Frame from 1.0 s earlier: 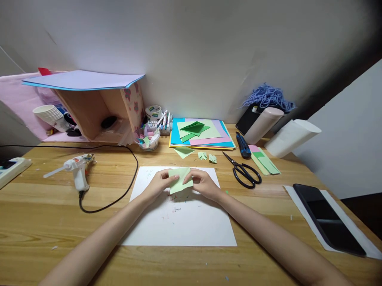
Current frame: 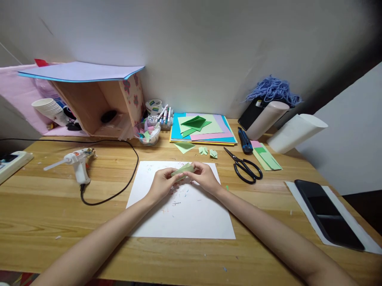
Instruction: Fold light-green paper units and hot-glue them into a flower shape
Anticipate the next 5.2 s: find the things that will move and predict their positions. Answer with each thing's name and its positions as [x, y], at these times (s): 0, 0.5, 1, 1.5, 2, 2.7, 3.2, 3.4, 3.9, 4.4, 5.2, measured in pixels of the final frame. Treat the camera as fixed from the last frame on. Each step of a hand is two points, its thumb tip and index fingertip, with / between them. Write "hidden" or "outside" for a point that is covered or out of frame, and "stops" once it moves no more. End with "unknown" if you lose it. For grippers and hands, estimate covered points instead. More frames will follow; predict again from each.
left hand: [183, 174]/[183, 175] [183, 174]/[184, 176] [183, 174]/[184, 175] [183, 173]/[185, 175] [183, 173]/[183, 178] [179, 172]/[180, 178] [178, 170]/[178, 176] [179, 171]/[178, 177] [177, 169]/[176, 174] [183, 176]/[179, 173] [172, 170]/[169, 159]
right hand: [185, 173]/[190, 174] [186, 171]/[188, 165] [187, 169]/[189, 170] [187, 169]/[189, 170] [187, 170]/[188, 172] [181, 177]/[182, 178] [182, 177]/[181, 177] [182, 179]/[182, 179] [189, 166]/[186, 169] [186, 171]/[190, 174] [185, 169]/[190, 173]

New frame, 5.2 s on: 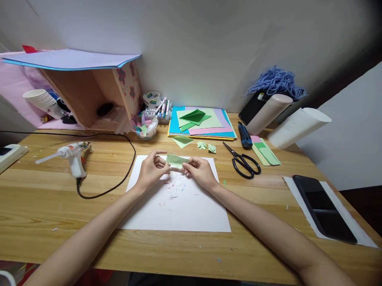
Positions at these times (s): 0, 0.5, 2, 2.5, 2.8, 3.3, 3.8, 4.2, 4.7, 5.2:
light-green paper square: [177, 161] [177, 160] [174, 162] [178, 175] [176, 169] [177, 168] [179, 170] stops
left hand: [169, 164]/[166, 153] [175, 160]/[179, 165] [173, 162]/[175, 164] [177, 168]/[176, 170] [174, 164]/[175, 164] [178, 166]/[180, 173] [178, 168]/[178, 173] [179, 168]/[178, 175] [177, 167]/[178, 171] [176, 167]/[177, 172]
right hand: [182, 163]/[187, 167] [186, 164]/[186, 168] [181, 175]/[178, 168] [188, 170]/[179, 168] [184, 174]/[177, 169] [182, 168]/[185, 172] [182, 168]/[186, 165] [183, 168]/[185, 162] [181, 170]/[184, 164] [181, 170]/[183, 165]

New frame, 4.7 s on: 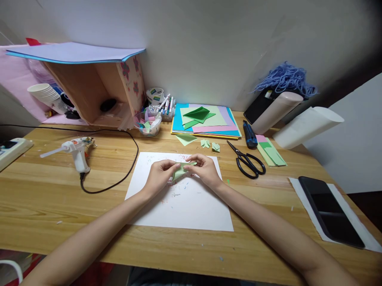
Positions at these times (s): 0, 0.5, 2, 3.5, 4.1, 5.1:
left hand: [180, 164]/[181, 168] [180, 164]/[180, 170] [175, 162]/[177, 166] [179, 162]/[179, 167] [178, 162]/[179, 166] [181, 173]/[180, 172]
right hand: [185, 167]/[187, 162] [185, 167]/[186, 162] [188, 161]/[187, 156] [180, 174]/[177, 168] [180, 181]/[176, 173] [178, 168]/[180, 175]

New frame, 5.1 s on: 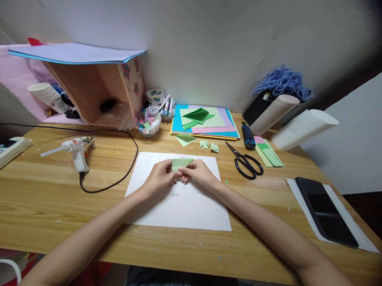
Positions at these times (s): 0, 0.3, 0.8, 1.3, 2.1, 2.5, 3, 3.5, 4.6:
left hand: [180, 173]/[179, 172] [179, 173]/[180, 171] [176, 169]/[178, 166] [174, 167]/[174, 157] [177, 159]/[182, 167] [175, 161]/[184, 163] [177, 163]/[180, 164] [176, 160]/[181, 163] [181, 165]/[185, 167]
right hand: [177, 168]/[179, 175] [183, 160]/[185, 166] [184, 164]/[183, 167] [184, 165]/[182, 164] [183, 170]/[186, 165] [182, 171]/[188, 165] [188, 163]/[186, 155] [185, 165]/[185, 165] [185, 170]/[179, 168]

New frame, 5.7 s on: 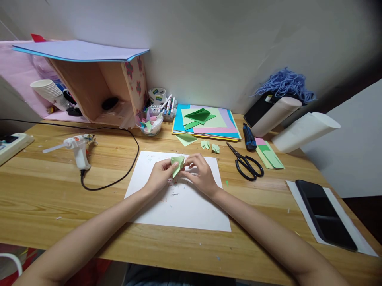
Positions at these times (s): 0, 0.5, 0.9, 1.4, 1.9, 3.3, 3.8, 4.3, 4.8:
light-green paper square: [177, 165] [178, 164] [181, 164] [180, 169] [178, 168] [182, 174] [183, 171] [181, 170] [180, 165]
left hand: [181, 163]/[182, 167] [182, 165]/[184, 167] [179, 161]/[184, 165] [179, 163]/[180, 172] [185, 173]/[181, 171] [183, 169]/[183, 158] [182, 168]/[181, 170] [182, 165]/[181, 169] [184, 173]/[183, 156]
right hand: [183, 171]/[184, 167] [185, 170]/[184, 169] [185, 167]/[188, 165] [185, 166]/[185, 167] [184, 167]/[186, 169] [183, 167]/[183, 167] [184, 167]/[181, 164] [184, 166]/[182, 163] [187, 163]/[185, 159]

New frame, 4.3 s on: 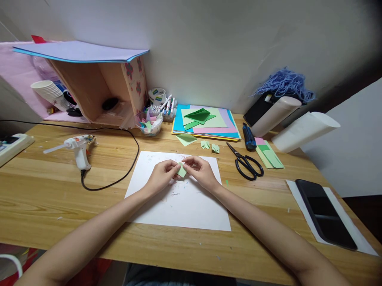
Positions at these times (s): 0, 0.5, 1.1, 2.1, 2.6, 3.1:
light-green paper square: [181, 170] [180, 165] [181, 163] [180, 164] [178, 163] [179, 161]
left hand: [182, 165]/[181, 169] [184, 173]/[182, 156] [181, 162]/[184, 159] [178, 163]/[178, 156] [177, 159]/[179, 161] [177, 160]/[181, 160]
right hand: [184, 166]/[182, 163] [186, 163]/[185, 159] [186, 165]/[186, 155] [186, 166]/[188, 162] [192, 166]/[182, 164] [187, 167]/[186, 168]

